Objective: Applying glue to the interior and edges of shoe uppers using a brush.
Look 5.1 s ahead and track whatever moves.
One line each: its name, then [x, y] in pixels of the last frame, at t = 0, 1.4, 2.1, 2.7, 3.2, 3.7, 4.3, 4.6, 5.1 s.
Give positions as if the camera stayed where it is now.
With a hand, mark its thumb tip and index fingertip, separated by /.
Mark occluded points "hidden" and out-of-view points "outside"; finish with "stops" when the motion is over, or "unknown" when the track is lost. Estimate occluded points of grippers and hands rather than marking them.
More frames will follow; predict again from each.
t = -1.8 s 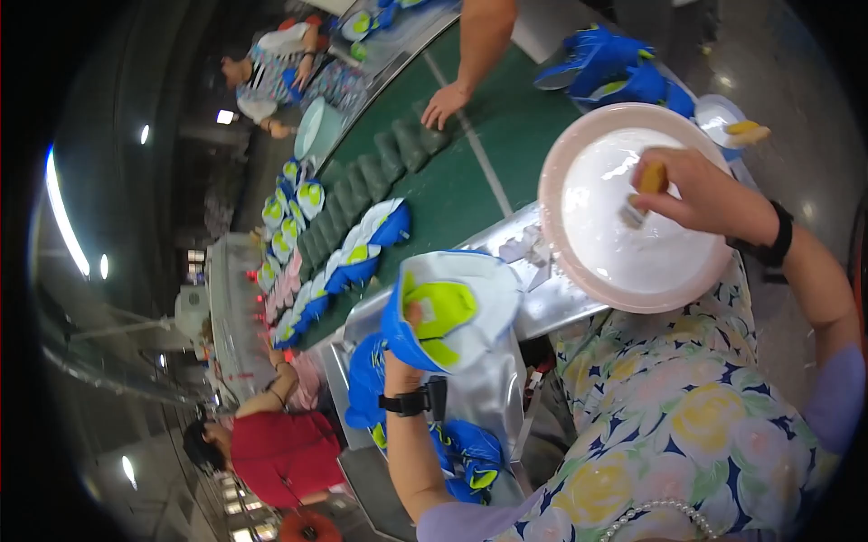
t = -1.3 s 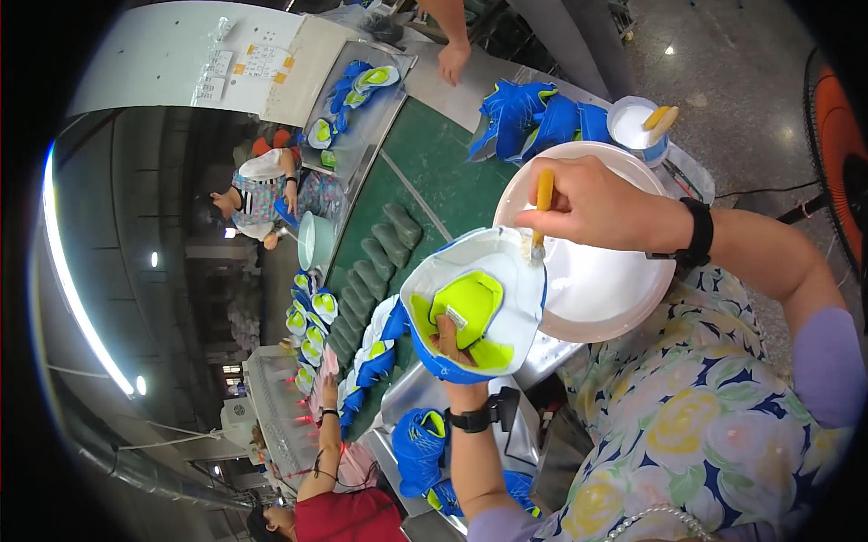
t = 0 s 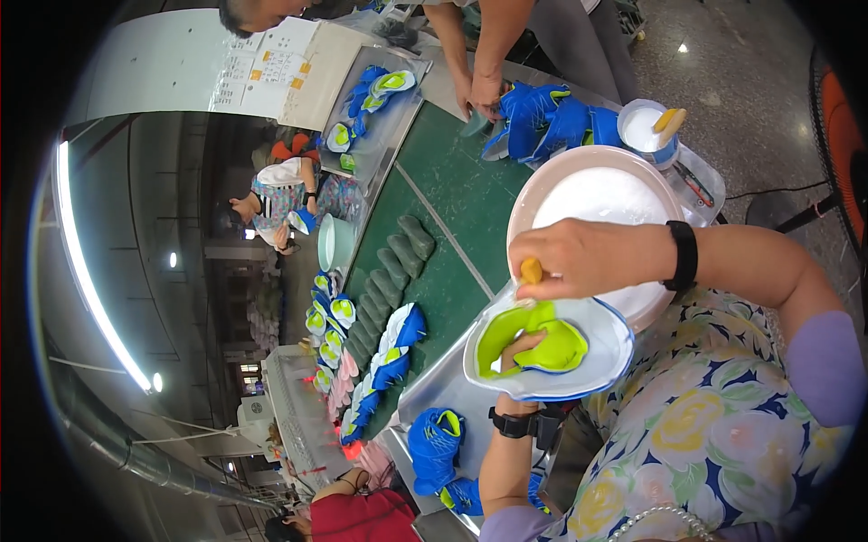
yellow-handled glue brush: [530, 275] [627, 194] [580, 301] [524, 233] [551, 265] [545, 265] [532, 263] [554, 247] [511, 266]
blue shoe upper with lime tongue: [548, 347] [395, 319] [403, 324] stops
blue shoe upper with lime tongue: [435, 442] [435, 442] [435, 433] [506, 330] [480, 306] [504, 342] [540, 342] [533, 355] [534, 347]
left hand: [531, 337]/[537, 323] [427, 323]/[407, 326] [429, 436]/[418, 434] [430, 343]/[420, 333] [466, 311]/[452, 301] [461, 327]/[462, 310] [518, 343]/[516, 328] [504, 363]/[501, 348] [509, 352]/[505, 339]
right hand: [527, 300]/[532, 276] [630, 180]/[627, 174] [584, 320]/[581, 303] [524, 244]/[532, 220] [535, 265]/[553, 255] [548, 272]/[548, 250] [528, 280]/[536, 262] [551, 267]/[555, 252] [521, 289]/[522, 262]

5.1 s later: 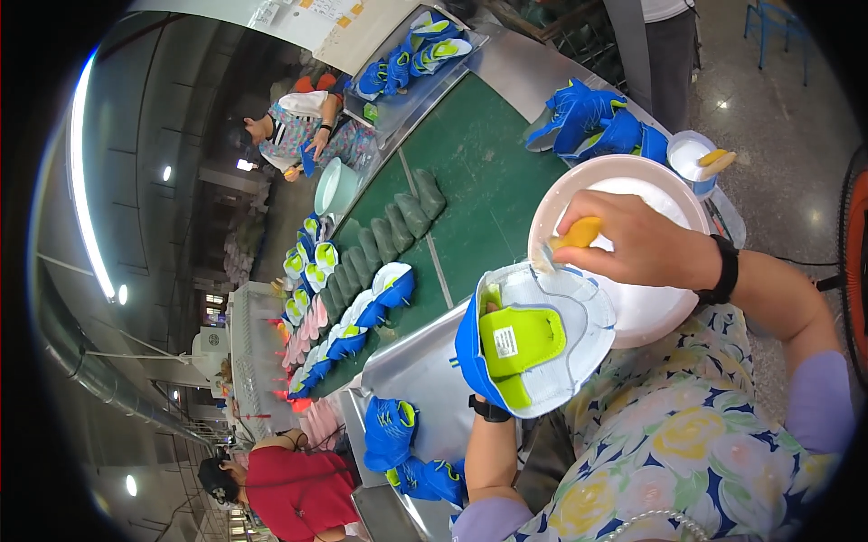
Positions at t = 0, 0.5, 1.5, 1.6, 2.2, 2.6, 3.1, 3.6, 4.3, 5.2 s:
yellow-handled glue brush: [570, 241] [650, 250] [606, 288] [608, 284] [593, 198] [612, 230] [597, 265] [566, 347] [598, 261] [627, 234]
blue shoe upper with lime tongue: [534, 339] [437, 273] [410, 279] stops
blue shoe upper with lime tongue: [391, 428] [391, 428] [433, 402] [429, 400] [509, 317] [492, 282] [485, 270] [571, 381] hidden [452, 268]
left hand: [501, 339]/[500, 325] [435, 279]/[429, 273] [410, 391]/[413, 386] [400, 387]/[407, 384] [447, 320]/[459, 316] [480, 288]/[492, 286] [478, 282]/[493, 278] [507, 318]/[521, 311] unknown
right hand: [573, 267]/[581, 241] [655, 227]/[659, 225] [605, 313]/[607, 295] [608, 306]/[610, 288] [591, 210]/[600, 195] [603, 225]/[612, 221] [587, 263]/[597, 256] [571, 367]/[572, 348] [601, 285]/[603, 270] [626, 228]/[634, 220]

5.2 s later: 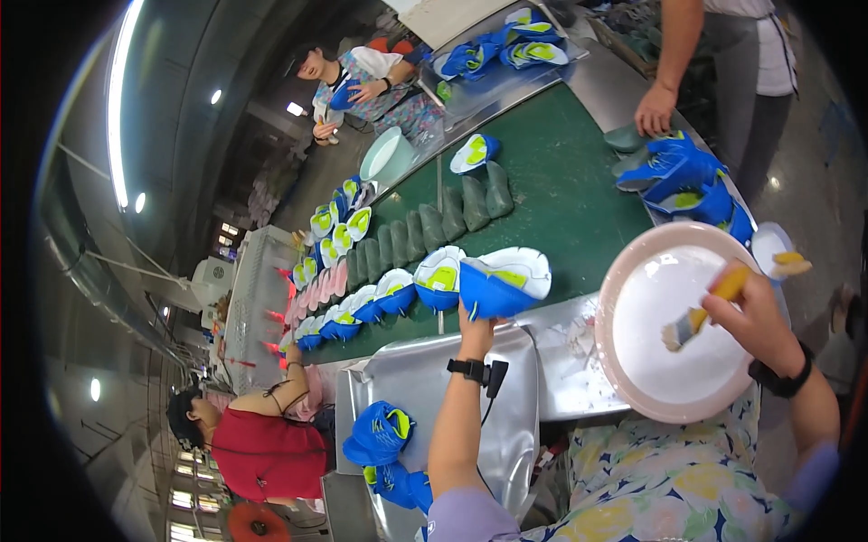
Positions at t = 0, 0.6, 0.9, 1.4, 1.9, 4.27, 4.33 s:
yellow-handled glue brush: [705, 309] [745, 312] [709, 341] [674, 360] [687, 297] [692, 357] [692, 349]
blue shoe upper with lime tongue: [503, 282] [471, 274] stops
blue shoe upper with lime tongue: [380, 431] [380, 431] [390, 433] [480, 400] [580, 370] [598, 393] [605, 394]
left hand: [486, 293]/[482, 280] [410, 338]/[387, 321] [405, 429]/[390, 431] [464, 389]/[462, 372] [512, 342]/[505, 315] [532, 387]/[535, 365] [538, 383]/[540, 361]
right hand: [707, 303]/[714, 297] [752, 296]/[752, 291] [713, 330]/[718, 327] [666, 369]/[674, 353] [685, 306]/[694, 290] [683, 389]/[690, 371] [682, 373]/[698, 349]

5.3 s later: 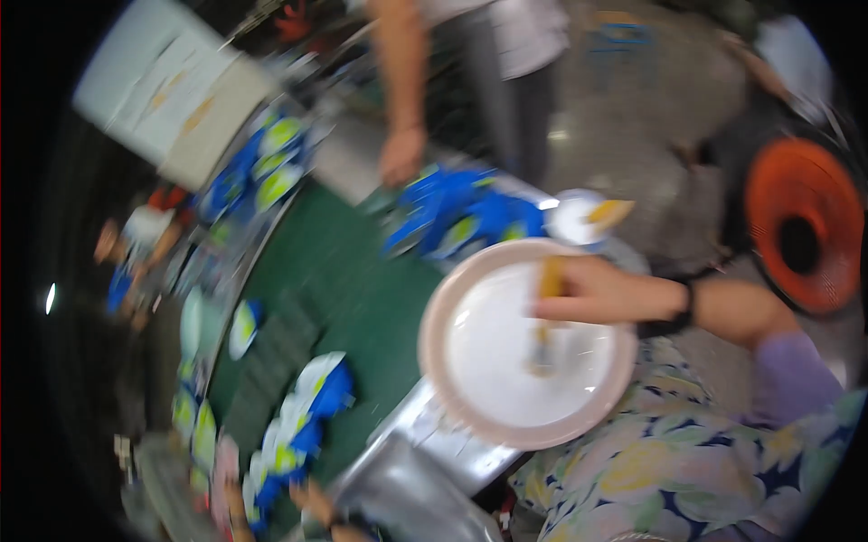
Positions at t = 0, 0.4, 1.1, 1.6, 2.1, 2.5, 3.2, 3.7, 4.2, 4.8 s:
yellow-handled glue brush: [547, 312] [466, 341] [492, 362] [512, 446] [514, 377] [506, 377] [513, 417] [550, 525] [504, 436] [546, 450]
blue shoe upper with lime tongue: hidden hidden outside outside [390, 538] [416, 481] [386, 471] hidden hidden hidden
left hand: [304, 506]/[298, 504] outside [423, 538]/[408, 523] [405, 541]/[381, 530] outside/[338, 530] [386, 488]/[365, 467] [384, 446]/[368, 423] unknown
right hand: [511, 334]/[517, 325] [433, 339]/[450, 326] [476, 368]/[480, 344] [521, 461]/[514, 441] [520, 393]/[514, 368] [503, 409]/[510, 373] [502, 414]/[513, 405] [560, 532]/[556, 518] [509, 458]/[506, 430] [556, 462]/[544, 456]

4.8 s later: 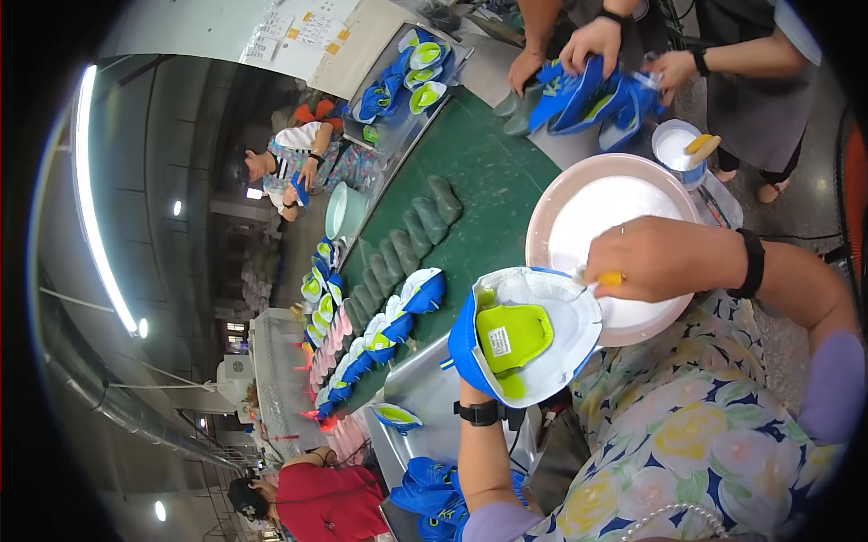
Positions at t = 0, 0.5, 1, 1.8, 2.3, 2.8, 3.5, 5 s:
yellow-handled glue brush: [598, 280] [588, 237] [666, 229] [583, 267] [604, 298] [559, 214] [584, 232] [600, 234]
blue shoe upper with lime tongue: [396, 417] [396, 417] [396, 417] [468, 372] [486, 375] [499, 337] [493, 286] [550, 332]
right hand: [603, 297]/[594, 283] [585, 241]/[600, 226] [665, 212]/[666, 204] [584, 264]/[590, 254] [605, 307]/[605, 291] [557, 228]/[565, 213] [572, 224]/[583, 227] [588, 257]/[598, 239]

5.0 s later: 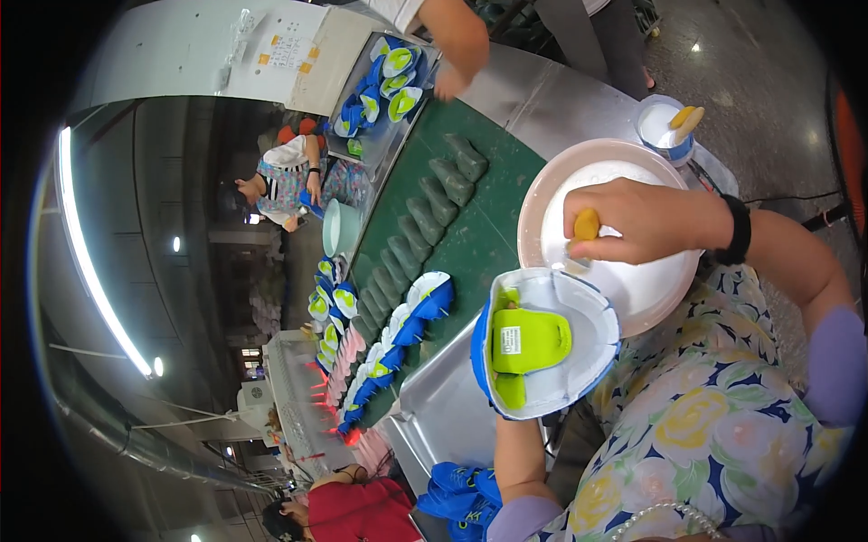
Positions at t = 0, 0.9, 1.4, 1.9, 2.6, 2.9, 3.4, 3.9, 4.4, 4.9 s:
yellow-handled glue brush: [582, 238] [581, 222] [652, 201] [600, 275] [590, 291] [596, 272] [537, 216] [564, 243] [570, 252] [538, 320]
blue shoe upper with lime tongue: [545, 341] [475, 302] [433, 281] stops
blue shoe upper with lime tongue: hidden hidden hidden [460, 504] [506, 371] [501, 369] [507, 316] [487, 292] [519, 327] [557, 350]
left hand: [497, 319]/[511, 293] [452, 318]/[456, 301] [442, 307]/[428, 303] [454, 488]/[447, 490] [491, 388]/[470, 375] [490, 373]/[484, 358] [453, 309]/[465, 284] [499, 282]/[492, 258] [461, 312]/[488, 289] [522, 322]/[555, 304]
right hand: [572, 264]/[582, 243] [583, 221]/[587, 204] [658, 179]/[656, 171] [604, 271]/[604, 259] [592, 312]/[590, 292] [598, 288]/[596, 269] [535, 236]/[539, 212] [551, 240]/[570, 234] [575, 265]/[574, 245] [546, 336]/[541, 316]

